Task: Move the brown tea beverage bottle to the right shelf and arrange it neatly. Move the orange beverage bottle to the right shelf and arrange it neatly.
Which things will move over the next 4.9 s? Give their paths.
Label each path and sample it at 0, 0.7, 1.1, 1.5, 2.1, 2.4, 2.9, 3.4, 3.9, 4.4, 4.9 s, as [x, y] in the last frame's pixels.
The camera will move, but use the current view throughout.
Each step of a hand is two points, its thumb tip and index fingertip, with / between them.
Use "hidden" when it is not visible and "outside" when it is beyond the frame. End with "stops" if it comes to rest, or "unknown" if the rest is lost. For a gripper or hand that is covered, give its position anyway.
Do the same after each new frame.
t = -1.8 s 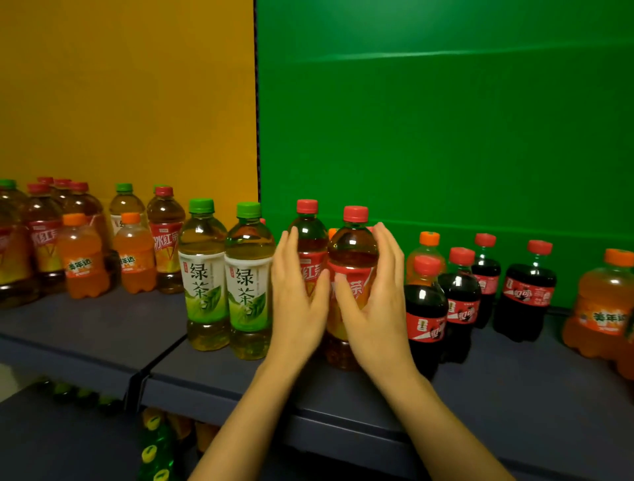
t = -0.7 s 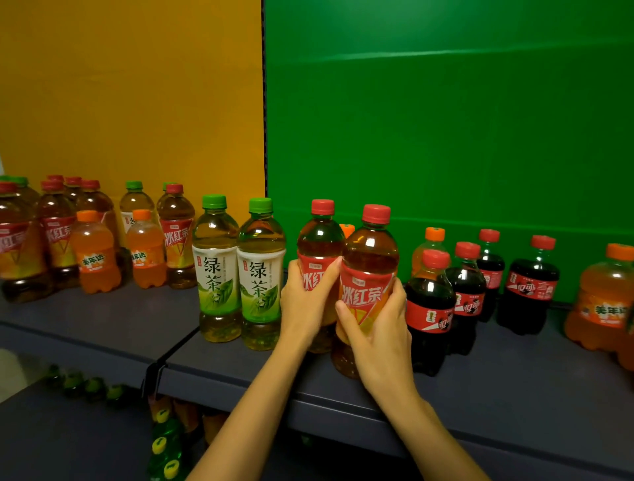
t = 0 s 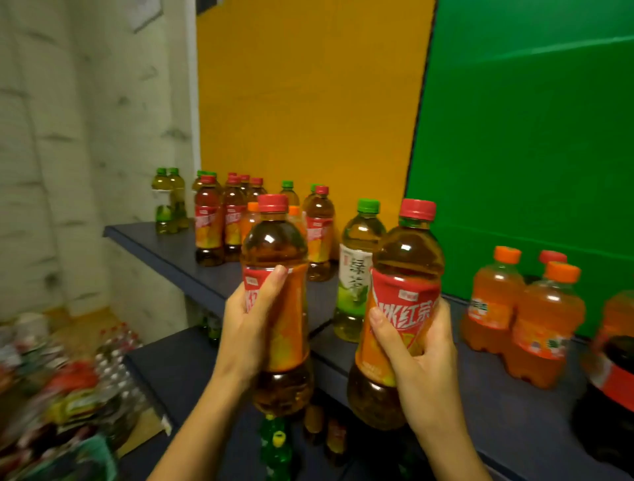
iced tea bottle with red cap: [276, 303] [106, 236] [199, 224] [270, 239] [281, 241] stops
iced tea bottle with red cap: [398, 312] [215, 242] [279, 229] [314, 240] [307, 238] stops
small orange soda bottle: [251, 220] [251, 220] [251, 220] [251, 220] [251, 220] [251, 220] [248, 237] [226, 238] [199, 238] [233, 247] [377, 354]
small orange soda bottle: [295, 220] [295, 220] [295, 220] [295, 220] [295, 220] [295, 220] [287, 236] [279, 239] [233, 249] [304, 291] outside
left hand: [290, 277]/[296, 273] [105, 208]/[125, 218] [197, 202]/[208, 200] [264, 227]/[276, 217] [241, 230]/[253, 219] [249, 235]/[240, 204] [252, 245]/[251, 223] [234, 244]/[231, 223] [199, 232]/[215, 223] [221, 242]/[255, 230] [382, 372]/[424, 328]
right hand: [375, 321]/[400, 276] [189, 240]/[234, 220] [261, 226]/[298, 212] [297, 236]/[330, 224] [279, 228]/[315, 213] [220, 231]/[220, 213] [269, 228]/[292, 209] [249, 227]/[276, 237] [207, 232]/[237, 228] [269, 262]/[312, 259] outside

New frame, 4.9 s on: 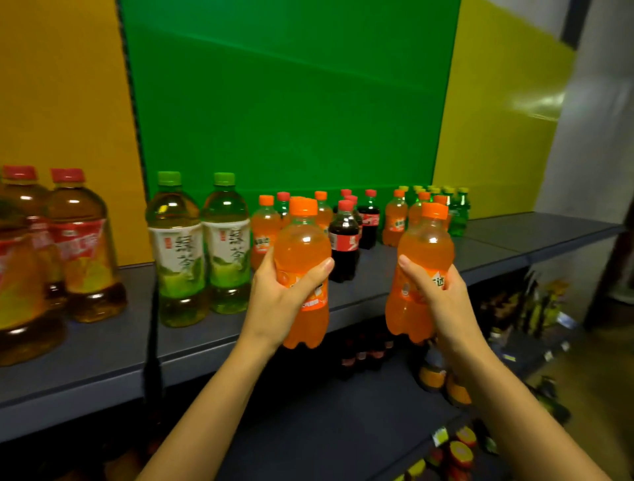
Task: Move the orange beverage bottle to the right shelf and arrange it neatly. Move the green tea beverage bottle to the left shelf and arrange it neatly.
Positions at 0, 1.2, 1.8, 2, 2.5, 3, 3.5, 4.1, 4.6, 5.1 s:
small orange soda bottle: [302, 273] [420, 228] [420, 227] [416, 228] stops
small orange soda bottle: [421, 273] [473, 224] [457, 224] [454, 224] [473, 218] hidden hidden hidden hidden hidden
green tea bottle with green cap: [177, 250] [177, 250] [177, 250] [177, 250] [177, 250] [177, 250] [184, 249] [168, 260] outside hidden
green tea bottle with green cap: [228, 244] [228, 244] [228, 244] [228, 244] [228, 244] [228, 244] [225, 246] [224, 251] outside outside
left hand: [332, 267]/[315, 242] [442, 220]/[423, 211] [448, 221]/[418, 216] [445, 222]/[411, 217] [429, 229]/[418, 221] [312, 266]/[316, 263] [228, 239]/[160, 226] [206, 239]/[179, 233] outside unknown
right hand: [398, 262]/[408, 244] [462, 216]/[468, 214] [451, 221]/[452, 211] [449, 221]/[449, 211] [477, 216]/[471, 205] [394, 245]/[393, 236] [230, 244]/[243, 212] [234, 236]/[224, 232] outside unknown

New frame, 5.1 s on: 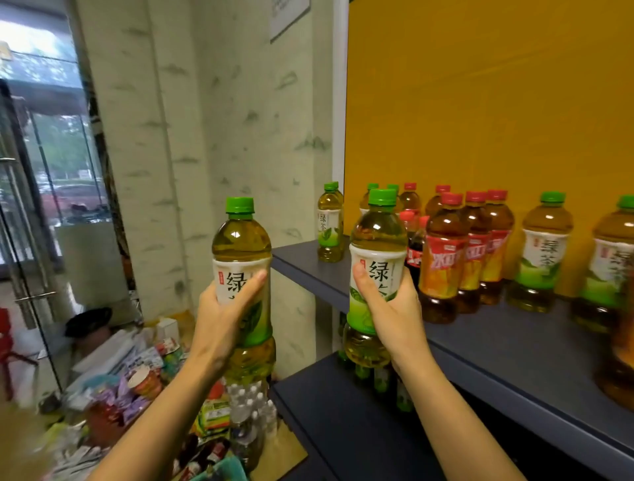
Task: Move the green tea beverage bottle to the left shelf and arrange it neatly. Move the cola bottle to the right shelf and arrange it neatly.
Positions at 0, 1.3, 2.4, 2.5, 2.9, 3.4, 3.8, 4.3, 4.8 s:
green tea bottle with green cap: [244, 291] [303, 219] [291, 210] [291, 210] [291, 210] [291, 210] hidden hidden hidden
green tea bottle with green cap: [376, 278] [367, 243] [370, 243] [370, 243] [370, 243] [370, 243] [370, 243] hidden hidden
small cola bottle with red cap: hidden [382, 239] [397, 244] [401, 246] [384, 247] [351, 234] [421, 262] outside hidden
small cola bottle with red cap: hidden [398, 247] [399, 244] [400, 245] [400, 251] [373, 257] [472, 305] outside hidden
left hand: [261, 277]/[260, 268] [312, 214]/[313, 212] [399, 250]/[396, 218] [401, 254]/[405, 228] [389, 248]/[398, 235] [348, 230]/[367, 224] [426, 264]/[448, 244] outside unknown
right hand: [359, 269]/[370, 257] [327, 222]/[347, 220] [399, 237]/[418, 209] [399, 240]/[418, 209] [388, 239]/[410, 236] [360, 237]/[389, 238] [446, 274]/[485, 279] outside unknown

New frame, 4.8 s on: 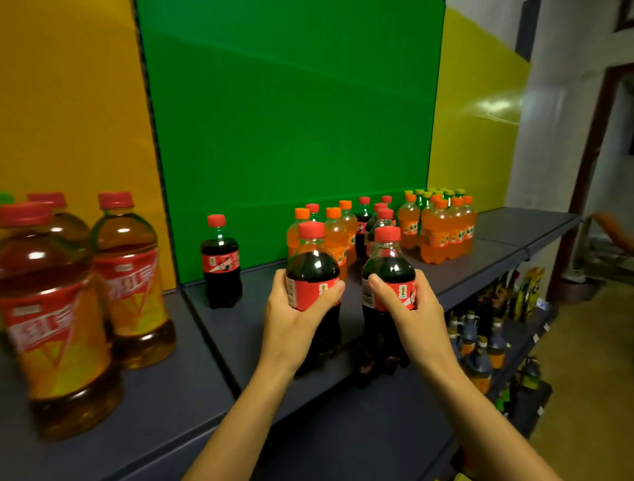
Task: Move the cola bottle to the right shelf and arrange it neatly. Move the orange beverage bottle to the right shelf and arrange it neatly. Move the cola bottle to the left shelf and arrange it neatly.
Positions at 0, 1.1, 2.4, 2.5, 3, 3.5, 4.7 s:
small cola bottle with red cap: [314, 293] [311, 268] stops
small cola bottle with red cap: [388, 297] [350, 258] stops
small orange soda bottle: [299, 233] [299, 233] [295, 228] [294, 206] [389, 138] [425, 232] [412, 244]
small orange soda bottle: [335, 238] [335, 238] [331, 217] [338, 198] [423, 152] [439, 228] [433, 237]
left hand: [349, 289]/[322, 270] [335, 266]/[313, 246] [309, 229]/[303, 209] [313, 210]/[301, 186] [418, 141]/[386, 115] [458, 227]/[416, 210] [397, 171]/[380, 159]
right hand: [373, 282]/[380, 270] [351, 255]/[347, 235] [331, 216]/[324, 201] [336, 191]/[335, 173] [421, 137]/[423, 124] [441, 223]/[436, 203] [401, 180]/[391, 168]

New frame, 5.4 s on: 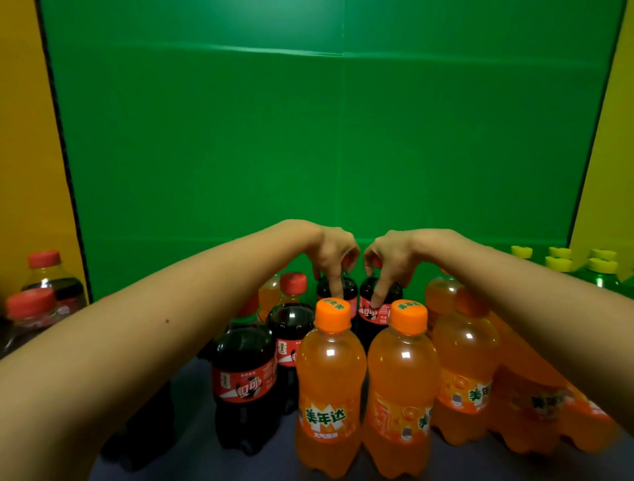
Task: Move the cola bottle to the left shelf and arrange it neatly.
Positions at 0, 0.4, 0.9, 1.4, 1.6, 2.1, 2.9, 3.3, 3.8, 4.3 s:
small cola bottle with red cap: [44, 378] [44, 378] [44, 378] [44, 378] [44, 378] [44, 378] [44, 378] [77, 331] [117, 309] [129, 304]
small cola bottle with red cap: [337, 295] [326, 251] [157, 119] outside outside [44, 401] [58, 391] stops
small cola bottle with red cap: [378, 305] [379, 257] [317, 145] [128, 416] [118, 428] [122, 390] [125, 383] stops
small cola bottle with red cap: [52, 283] [52, 283] [52, 283] [52, 283] [52, 283] [52, 283] [52, 283] [54, 309] [55, 309] [61, 306]
left hand: [342, 299]/[348, 272] [332, 247]/[328, 211] [161, 66]/[145, 40] outside [11, 420]/outside [30, 392]/[33, 318] [57, 339]/[18, 290] [72, 333]/[69, 302] [67, 330]/[63, 298] [72, 332]/[61, 299]
right hand: [370, 302]/[368, 276] [362, 246]/[380, 224] [285, 105]/[325, 74] [53, 407]/[127, 330] [53, 418]/[124, 344] [56, 387]/[141, 318] outside [33, 351]/[112, 306] [74, 328]/[139, 310] [89, 327]/[156, 300]

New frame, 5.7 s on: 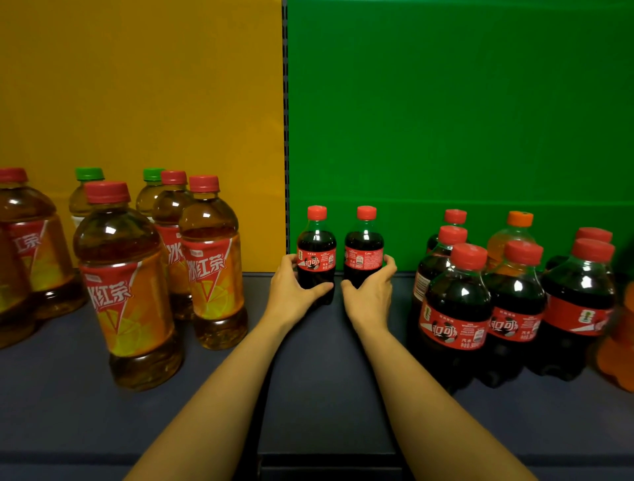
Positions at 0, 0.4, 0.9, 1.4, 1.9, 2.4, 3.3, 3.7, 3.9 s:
small cola bottle with red cap: [364, 257] [363, 256] [363, 258] [359, 258] [407, 258] stops
small cola bottle with red cap: [457, 318] [457, 318] [457, 318] [457, 318] [457, 318] [456, 322] [313, 280] [323, 276] [323, 274]
small cola bottle with red cap: [513, 314] [513, 314] [513, 314] [513, 314] [513, 314] [517, 318] [380, 277] [370, 277] [369, 274]
small cola bottle with red cap: [317, 257] [317, 256] [317, 256] [319, 256] [331, 254] stops
left hand: [332, 282]/[305, 254] [331, 283]/[304, 254] [331, 284]/[304, 256] [333, 285]/[305, 255] [347, 264]/[343, 243] [465, 360]/[438, 298] [335, 297]/[302, 264] [338, 299]/[313, 264] [338, 297]/[309, 260]
right hand: [344, 279]/[383, 255] [343, 278]/[386, 254] [347, 279]/[383, 256] [347, 280]/[381, 252] [336, 303]/[357, 245] [502, 322]/[550, 275] [363, 279]/[394, 248] [357, 285]/[383, 252] [358, 282]/[385, 248]

